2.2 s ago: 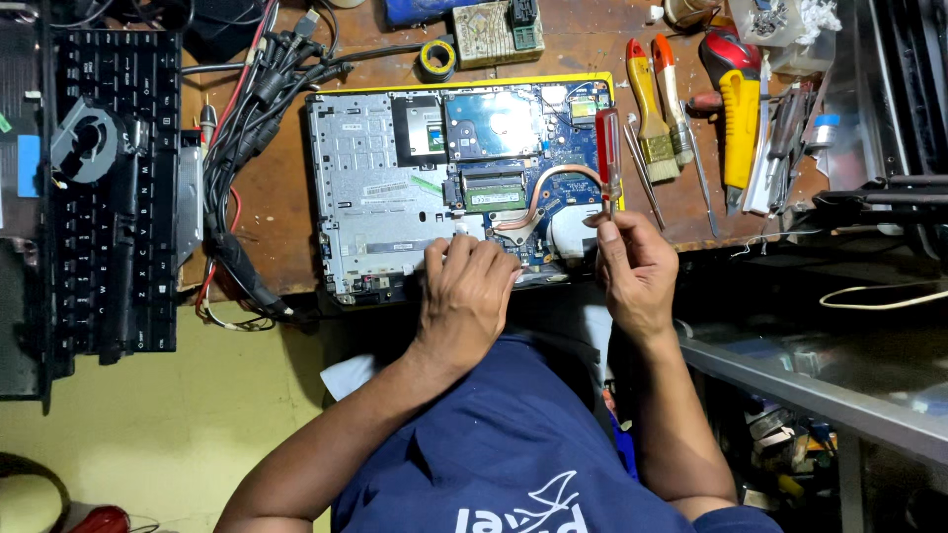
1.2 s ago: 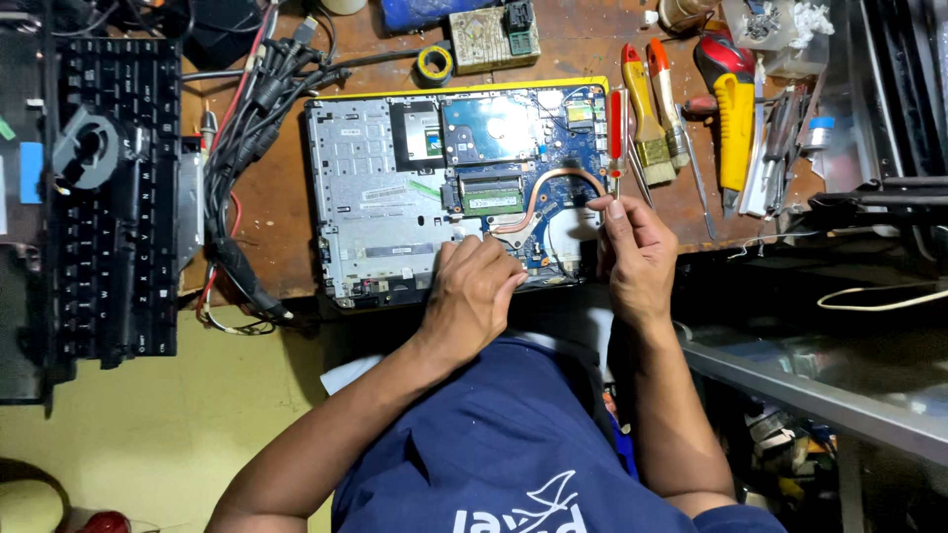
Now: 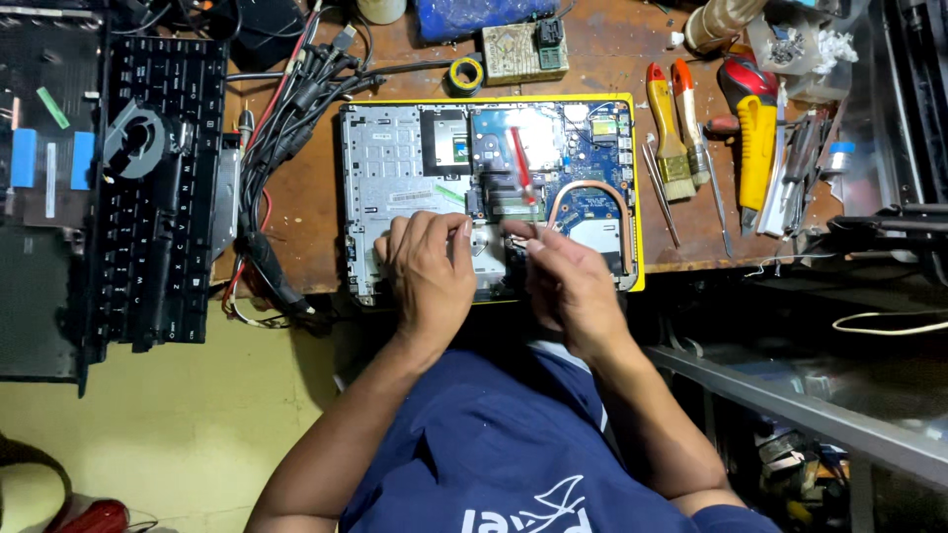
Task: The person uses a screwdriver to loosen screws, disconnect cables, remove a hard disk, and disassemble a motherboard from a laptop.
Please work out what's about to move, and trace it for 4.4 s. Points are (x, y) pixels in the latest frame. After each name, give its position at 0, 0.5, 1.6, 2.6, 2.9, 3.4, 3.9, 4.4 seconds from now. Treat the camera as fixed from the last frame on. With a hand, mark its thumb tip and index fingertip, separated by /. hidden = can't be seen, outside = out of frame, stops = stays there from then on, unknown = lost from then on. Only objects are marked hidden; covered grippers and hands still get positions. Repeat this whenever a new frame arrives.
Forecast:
red-handled screwdriver: (529, 195) (504, 202) (511, 201) (507, 202) (505, 203) (506, 202) (505, 203) (653, 163)
right hand: (533, 243)/(508, 224) (509, 245)/(487, 227) (515, 234)/(493, 219) (512, 236)/(489, 223) (510, 236)/(489, 223) (510, 237)/(487, 228) (510, 238)/(486, 228) (639, 211)/(608, 185)

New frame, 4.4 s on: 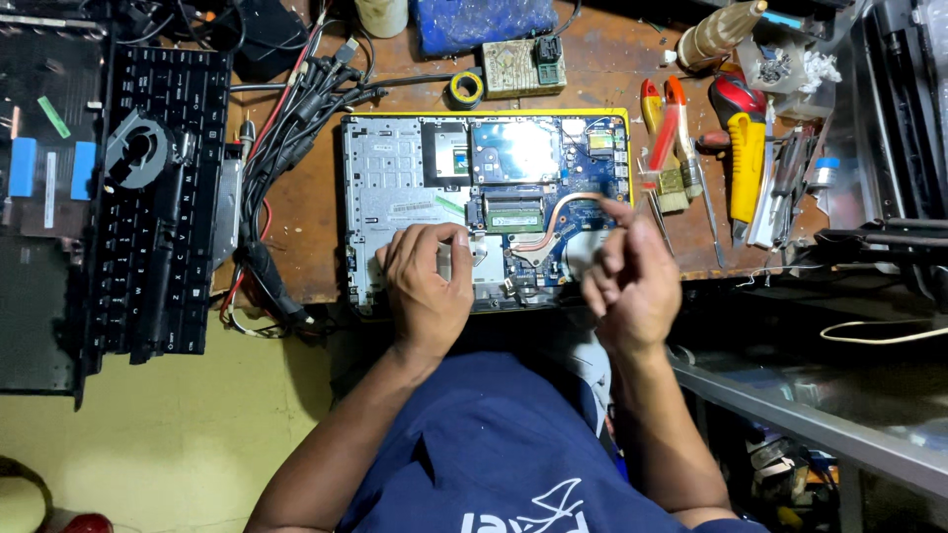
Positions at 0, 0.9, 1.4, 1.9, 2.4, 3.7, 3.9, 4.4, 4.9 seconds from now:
red-handled screwdriver: (650, 178) (680, 72) (653, 66) (656, 66) (649, 63) (626, 65) (614, 51) (624, 34) (624, 41)
left hand: (458, 237)/(462, 239) (503, 146)/(501, 128) outside/(528, 350) unknown
right hand: (637, 224)/(606, 198) (634, 87)/(626, 80) (615, 83)/(604, 80) (615, 83)/(607, 78) (612, 79)/(602, 78) (594, 77)/(588, 82) (584, 72)/(583, 73) outside outside

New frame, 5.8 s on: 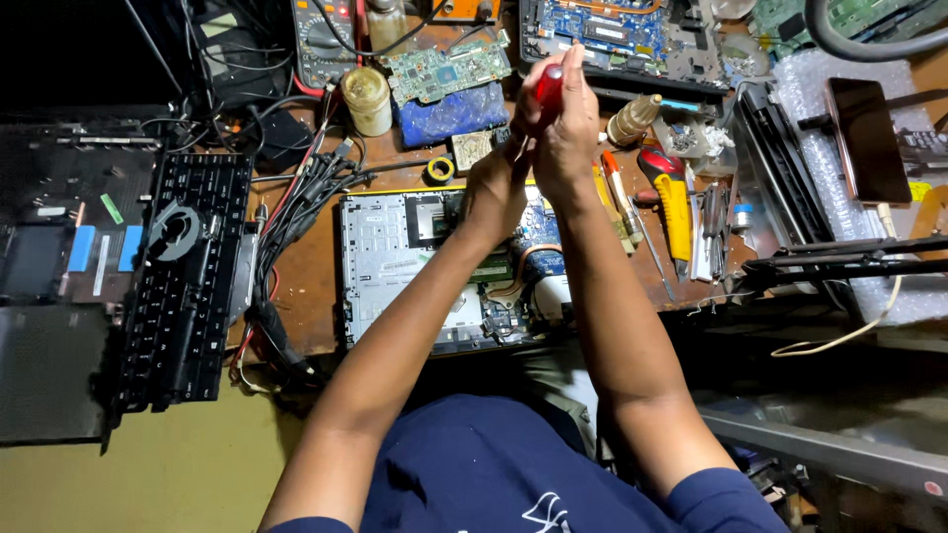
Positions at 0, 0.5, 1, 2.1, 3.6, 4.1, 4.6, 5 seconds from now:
red-handled screwdriver: (533, 130) (538, 129) (543, 127) (554, 123) (532, 129) (495, 138) (462, 127) (444, 120)
left hand: (520, 157)/(526, 149) (527, 154)/(535, 142) (533, 145)/(530, 160) (490, 190)/(505, 176) (425, 171)/(434, 165) (433, 177)/(444, 171) (446, 180)/(461, 182) (444, 167)/(453, 181)
right hand: (573, 56)/(527, 90) (577, 70)/(528, 73) (586, 66)/(532, 72) (525, 142)/(520, 128) (499, 149)/(493, 143) (470, 157)/(464, 154) (449, 152)/(451, 146) (456, 55)/(442, 83)

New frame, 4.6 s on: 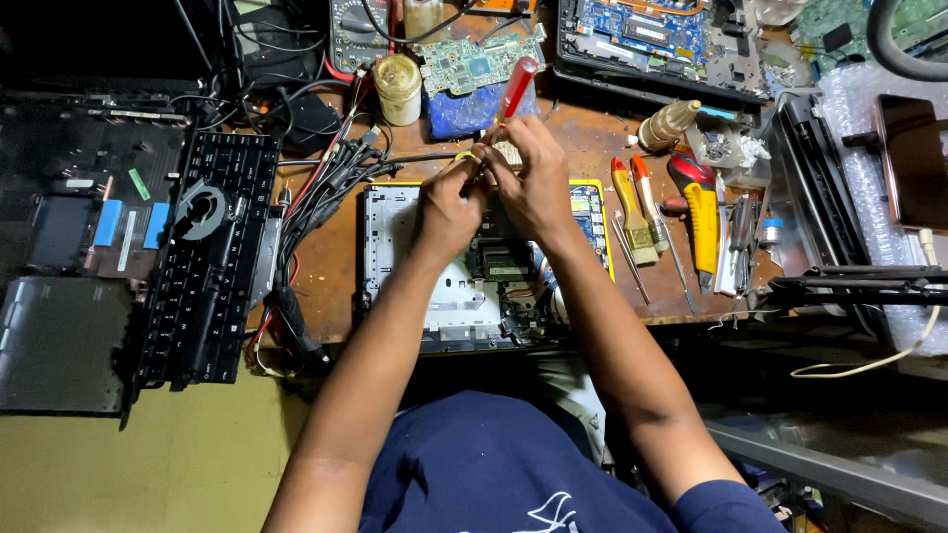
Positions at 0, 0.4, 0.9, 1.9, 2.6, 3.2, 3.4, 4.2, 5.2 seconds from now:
red-handled screwdriver: (499, 124) (487, 117) (474, 116) (487, 121) (478, 128) (479, 122) (474, 123) (472, 128) (593, 107)
left hand: (477, 177)/(492, 180) (478, 164)/(484, 179) (471, 169)/(483, 159) (468, 170)/(472, 174) (474, 165)/(471, 172) (467, 165)/(474, 165) (469, 164)/(477, 165) (476, 166)/(470, 171) (485, 174)/(481, 179)
right hand: (484, 149)/(487, 143) (507, 51)/(488, 79) (488, 54)/(466, 67) (469, 143)/(464, 124) (463, 149)/(455, 135) (467, 146)/(457, 127) (469, 145)/(452, 128) (461, 148)/(455, 137) (556, 122)/(549, 110)

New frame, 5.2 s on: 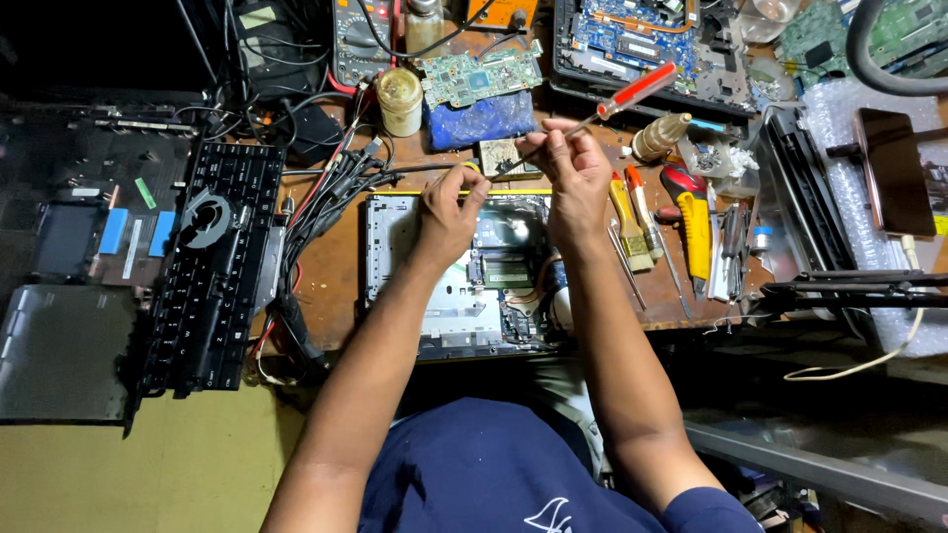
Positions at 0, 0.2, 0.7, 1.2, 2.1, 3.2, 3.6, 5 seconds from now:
red-handled screwdriver: (592, 118) (598, 128) (645, 152) (626, 228) (618, 230) stops
left hand: (487, 182)/(483, 187) (483, 174)/(483, 181) (463, 165)/(475, 161) (480, 178)/(485, 176) (463, 204)/(469, 196) (475, 212)/(470, 215) (484, 211)/(470, 213) (475, 212)/(466, 213)
right hand: (556, 132)/(549, 121) (559, 140)/(551, 130) (637, 180)/(620, 169) (629, 249)/(626, 234) (629, 251)/(627, 235) (540, 232)/(542, 219) (539, 230)/(540, 218) (535, 233)/(534, 218)

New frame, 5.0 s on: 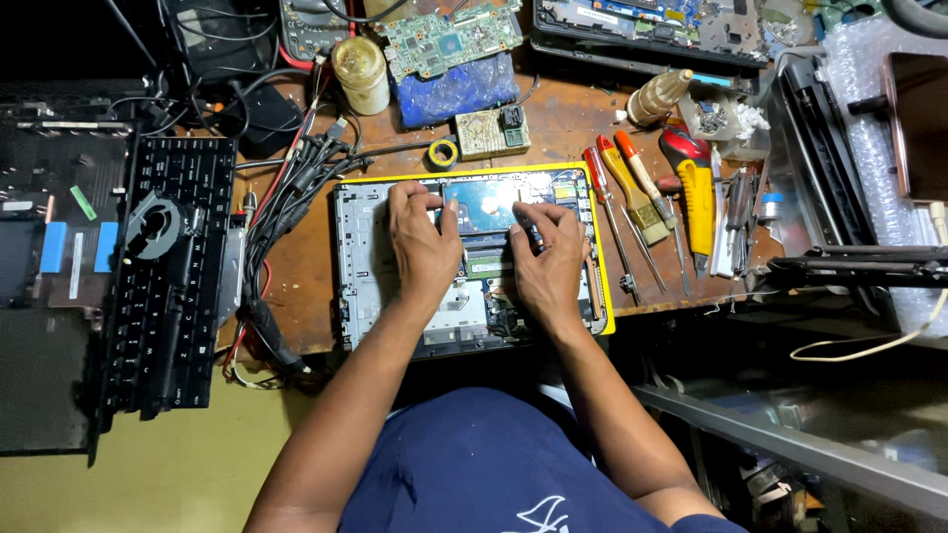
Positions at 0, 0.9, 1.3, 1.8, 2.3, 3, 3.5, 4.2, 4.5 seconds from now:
blue-labelled hard disk: (481, 206) (482, 205) (476, 201) (403, 191) (267, 191) (181, 168) (187, 176) stops
left hand: (450, 205)/(441, 206) (451, 197)/(442, 207) (451, 190)/(447, 222) (367, 199)/(395, 228) (252, 241)/(289, 237) (289, 260)/(286, 241) (311, 251)/(315, 235) (534, 234)/(534, 221) (535, 232)/(531, 219)
right hand: (515, 227)/(514, 209) (515, 230)/(514, 209) (510, 230)/(507, 208) (459, 217)/(460, 187) (317, 185)/(317, 175) (217, 187)/(227, 191) (289, 229)/(299, 225) (575, 213)/(568, 216) (577, 212)/(568, 217)

